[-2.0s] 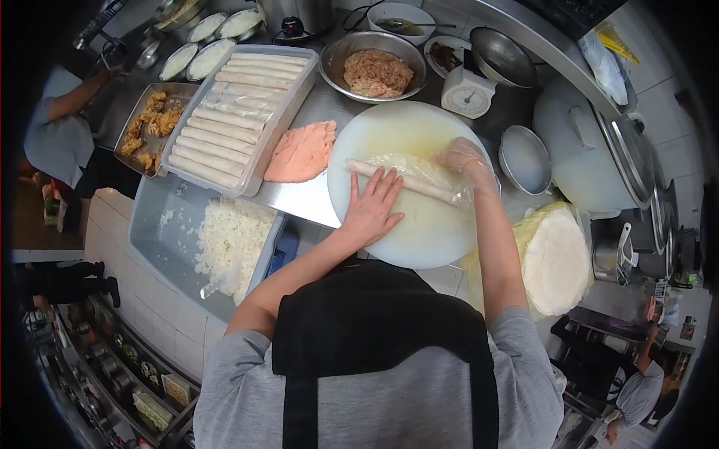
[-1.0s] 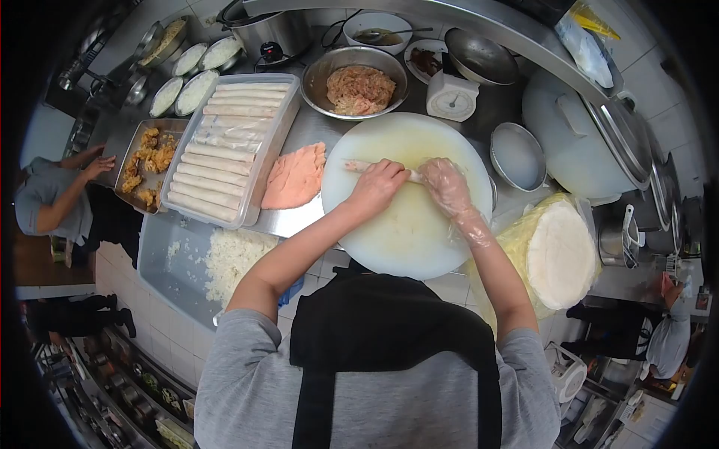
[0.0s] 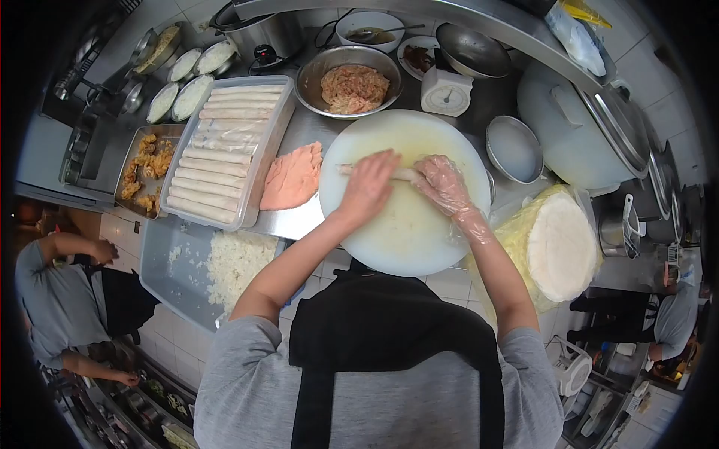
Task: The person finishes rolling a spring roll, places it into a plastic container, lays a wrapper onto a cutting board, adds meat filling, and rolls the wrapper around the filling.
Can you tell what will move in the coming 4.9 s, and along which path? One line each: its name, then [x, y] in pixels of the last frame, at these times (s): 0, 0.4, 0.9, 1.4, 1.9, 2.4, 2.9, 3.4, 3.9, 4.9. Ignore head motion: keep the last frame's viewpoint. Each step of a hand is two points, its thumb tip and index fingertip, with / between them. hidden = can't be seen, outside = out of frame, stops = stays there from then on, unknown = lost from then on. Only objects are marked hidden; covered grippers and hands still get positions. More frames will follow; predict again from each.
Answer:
long spring roll: [398, 173] [398, 171] [397, 168] [399, 167] [398, 213] [396, 185] [446, 173] [445, 181] [441, 190] [444, 191]
left hand: [389, 188]/[398, 160] [387, 171]/[386, 166] [308, 180]/[306, 173] [386, 175]/[399, 161] [381, 219]/[393, 208] [441, 194]/[437, 178] [472, 154]/[474, 140] [481, 161]/[475, 161] [483, 177]/[464, 179] [486, 150]/[474, 127]
right hand: [418, 178]/[418, 168] [421, 177]/[420, 169] [421, 167]/[422, 165] [421, 177]/[420, 166] [418, 222]/[417, 209] [479, 189]/[482, 182] [443, 197]/[449, 160] [448, 173]/[459, 147] [469, 187]/[460, 158] [424, 200]/[427, 186]

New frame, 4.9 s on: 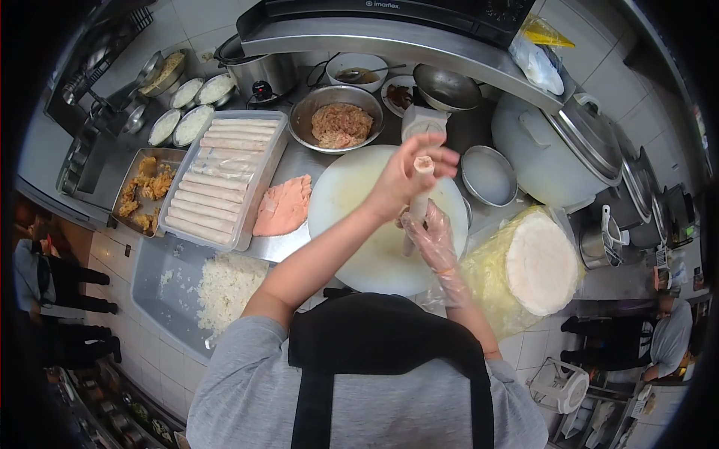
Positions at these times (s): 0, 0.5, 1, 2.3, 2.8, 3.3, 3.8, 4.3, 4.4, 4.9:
long spring roll: [418, 210] [399, 214] [402, 214] [414, 214] [422, 201] [392, 184] [411, 218] [412, 197] stops
left hand: [448, 168]/[440, 151] [445, 212]/[435, 211] [445, 206]/[432, 205] [450, 201]/[431, 193] [452, 202]/[449, 198] [342, 113]/[376, 113] [442, 220]/[443, 216] [440, 188]/[443, 176] [441, 191]/[446, 179] [439, 197]/[427, 197]
right hand: [402, 222]/[405, 210] [438, 229]/[428, 187] [445, 229]/[428, 188] [449, 228]/[432, 187] [464, 197]/[447, 183] [419, 242]/[403, 223] [437, 196]/[433, 181] [428, 216]/[423, 184] [430, 212]/[427, 179] [443, 191]/[435, 174]

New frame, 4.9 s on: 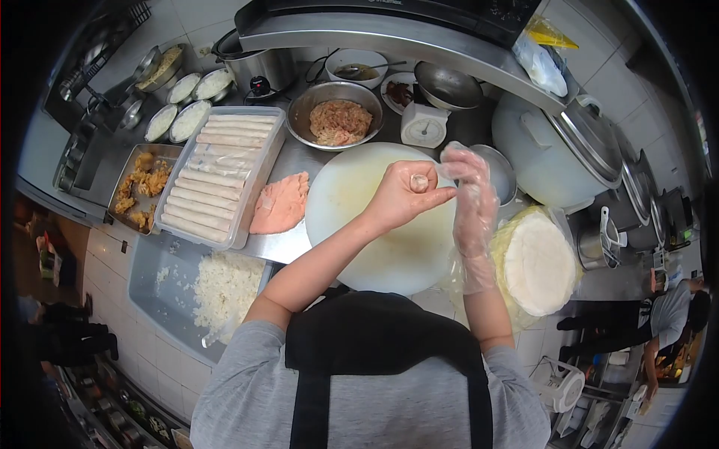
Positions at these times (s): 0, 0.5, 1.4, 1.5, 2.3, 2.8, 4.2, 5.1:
long spring roll: [413, 196] [408, 203] [420, 208] [423, 210] [409, 213] [409, 215] [278, 220] [213, 169]
left hand: [440, 198]/[428, 198] [442, 186]/[439, 161] [451, 203]/[435, 199] [448, 207]/[438, 200] [448, 217]/[443, 212] [441, 215]/[433, 209] [270, 247]/[271, 231] [198, 162]/[207, 161]
right hand: [445, 193]/[437, 175] [435, 198]/[434, 178] [430, 216]/[431, 191] [425, 212]/[426, 188] [442, 222]/[434, 196] [435, 225]/[430, 203] [313, 219]/[293, 209] [233, 170]/[239, 167]

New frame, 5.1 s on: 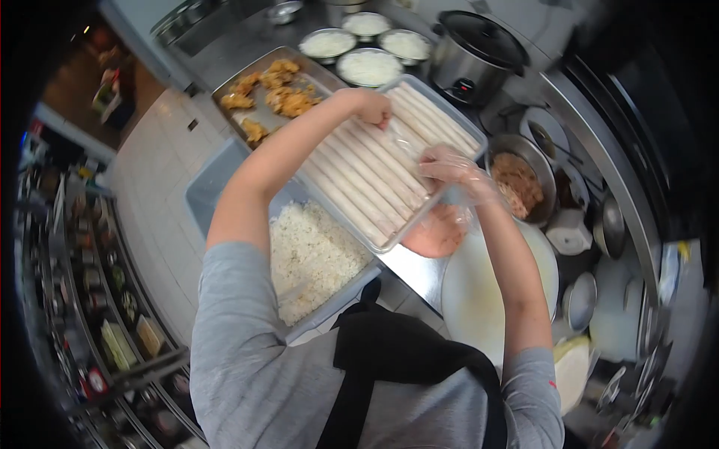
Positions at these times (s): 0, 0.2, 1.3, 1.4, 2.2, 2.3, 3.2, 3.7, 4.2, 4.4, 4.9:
thin round wrapper: hidden hidden [574, 387] [573, 397] [512, 315] [508, 314] [515, 315] [502, 312] [502, 312] [498, 310] [510, 292]
thin round wrapper: hidden hidden hidden hidden hidden hidden hidden hidden hidden [501, 335] [524, 331]
left hand: [374, 125]/[381, 130] [370, 126]/[383, 118] [533, 385]/[551, 379] [534, 386]/[553, 379] [499, 307]/[503, 305] [487, 308]/[491, 302] [519, 303]/[521, 299] [487, 327]/[491, 319] [489, 326]/[495, 315] [479, 324]/[486, 311] [494, 299]/[491, 295]
right hand: [421, 172]/[424, 169] [464, 181]/[467, 177] [576, 406]/[577, 403] [591, 412]/[593, 408] [536, 358]/[540, 349] [530, 358]/[535, 349] [574, 349]/[575, 343] [490, 314]/[492, 314] [495, 320]/[495, 318] [505, 320]/[506, 320] [545, 335]/[548, 327]

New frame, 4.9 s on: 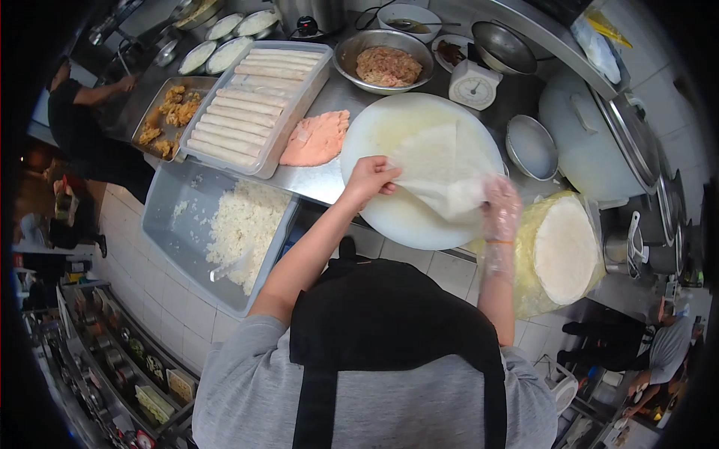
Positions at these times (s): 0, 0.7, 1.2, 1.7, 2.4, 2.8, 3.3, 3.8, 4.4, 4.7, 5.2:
thin round wrapper: [433, 164] [428, 186] [417, 172] [417, 172] [396, 166] [375, 185] [373, 170] [430, 161] [426, 169] stops
thin round wrapper: [463, 193] [591, 267] [568, 254] [567, 239] stops
left hand: [400, 169]/[399, 169] [401, 175]/[407, 157] [361, 139]/[361, 128] [348, 142]/[352, 134] [383, 220]/[394, 183] [351, 164]/[361, 144] [328, 165]/[340, 146] [361, 126]/[366, 122] [376, 177]/[377, 172] [366, 171]/[370, 159] [321, 156]/[324, 146]
right hand: [487, 183]/[489, 175] [617, 272]/[623, 260] [593, 280]/[602, 282] [453, 217]/[456, 200] [416, 187]/[417, 189] [387, 140]/[392, 115] [408, 163]/[415, 144] [484, 164]/[486, 162] [477, 173]/[484, 162] [473, 169]/[480, 155] [402, 72]/[412, 63]

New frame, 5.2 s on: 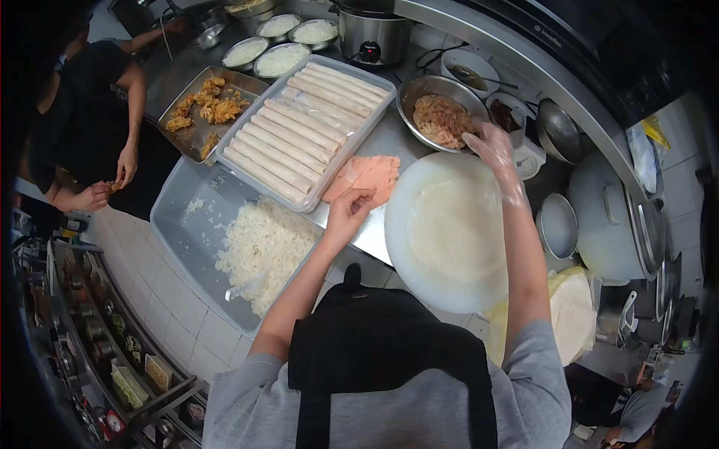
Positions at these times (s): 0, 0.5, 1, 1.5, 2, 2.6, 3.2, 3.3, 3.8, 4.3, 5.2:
portion of ground meat filling: hidden hidden [435, 112] [448, 119] [475, 109] [561, 137] [548, 130] [548, 129] [547, 129] [549, 132] [542, 211]
right hand: [466, 137]/[475, 129] [439, 124]/[446, 100] [433, 109]/[432, 95] [446, 124]/[447, 108] [483, 97]/[476, 94] [548, 124]/[550, 124] [549, 114]/[553, 109] [551, 128]/[555, 114] [562, 128]/[566, 115] [551, 104]/[554, 95] [550, 207]/[541, 192]

